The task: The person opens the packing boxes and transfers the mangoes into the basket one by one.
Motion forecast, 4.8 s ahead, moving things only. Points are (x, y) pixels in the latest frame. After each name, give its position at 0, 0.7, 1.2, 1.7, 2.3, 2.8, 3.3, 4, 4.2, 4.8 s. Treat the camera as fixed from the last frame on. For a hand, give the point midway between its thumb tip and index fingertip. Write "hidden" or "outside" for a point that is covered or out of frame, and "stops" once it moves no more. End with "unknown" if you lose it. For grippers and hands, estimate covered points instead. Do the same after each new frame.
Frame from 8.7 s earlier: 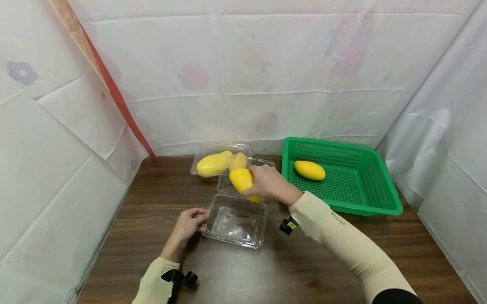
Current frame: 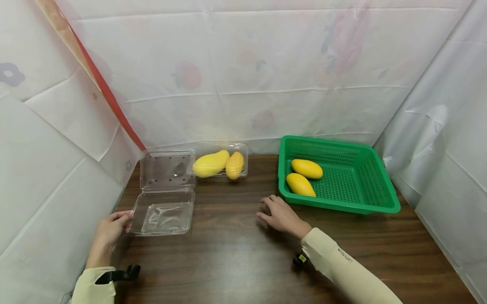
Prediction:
clear plastic clamshell box: (165, 194) (158, 201) (153, 204) stops
clear plastic clamshell box: (219, 160) (219, 160) (219, 160) (219, 160) (219, 160) (219, 160) (219, 160) (224, 161) (227, 164) (233, 177)
small orange-yellow mango: (235, 165) (235, 165) (235, 165) (235, 165) (235, 165) (235, 165) (235, 165) (240, 168) (244, 170) (250, 184)
left hand: (126, 215) (115, 215) (149, 192) (191, 179) (200, 175) (197, 175) (201, 174) (203, 176) (206, 177) (212, 193)
right hand: (252, 210) (254, 211) (254, 213) (253, 214) (250, 206) (241, 183) (239, 171) (242, 175) (246, 179) (253, 195)

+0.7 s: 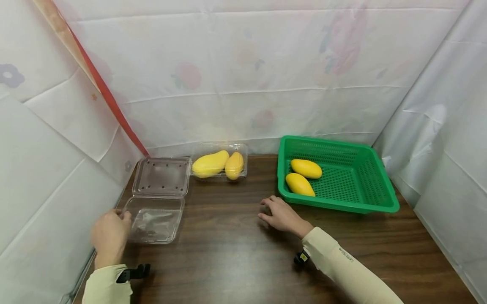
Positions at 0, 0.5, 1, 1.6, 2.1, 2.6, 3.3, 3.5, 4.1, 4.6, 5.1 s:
clear plastic clamshell box: (218, 160) (218, 160) (218, 160) (218, 160) (218, 160) (218, 161) (224, 161) (226, 164) (232, 177) (230, 193) (230, 198)
small orange-yellow mango: (234, 165) (234, 165) (234, 165) (234, 165) (234, 165) (234, 165) (240, 168) (243, 171) (250, 184) (250, 196) (249, 201)
left hand: (114, 216) (149, 192) (190, 179) (200, 176) (196, 175) (200, 174) (203, 176) (206, 178) (212, 193) (210, 215) (220, 224)
right hand: (253, 211) (254, 213) (252, 214) (250, 206) (240, 183) (238, 171) (241, 175) (245, 179) (253, 195) (255, 208) (256, 213)

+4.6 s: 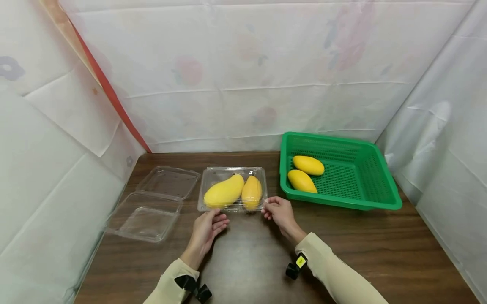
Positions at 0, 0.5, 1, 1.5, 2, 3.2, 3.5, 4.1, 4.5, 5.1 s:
left hand: (213, 211) (223, 219) (236, 218) (242, 217) (241, 216) (243, 216) stops
right hand: (257, 204) (258, 209) (260, 209) (258, 213) (258, 214) (255, 216) (256, 215) (253, 217) (254, 216) (254, 210)

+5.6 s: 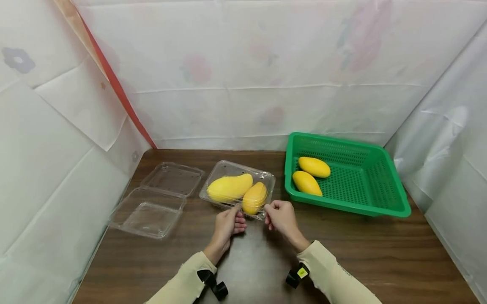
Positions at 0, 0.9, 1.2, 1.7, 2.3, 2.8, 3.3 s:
left hand: (234, 211) (200, 200) (205, 205) (208, 210) (208, 211) (209, 212) (205, 206)
right hand: (260, 213) (254, 210) (234, 207) (216, 210) (216, 204) (220, 186) (231, 179)

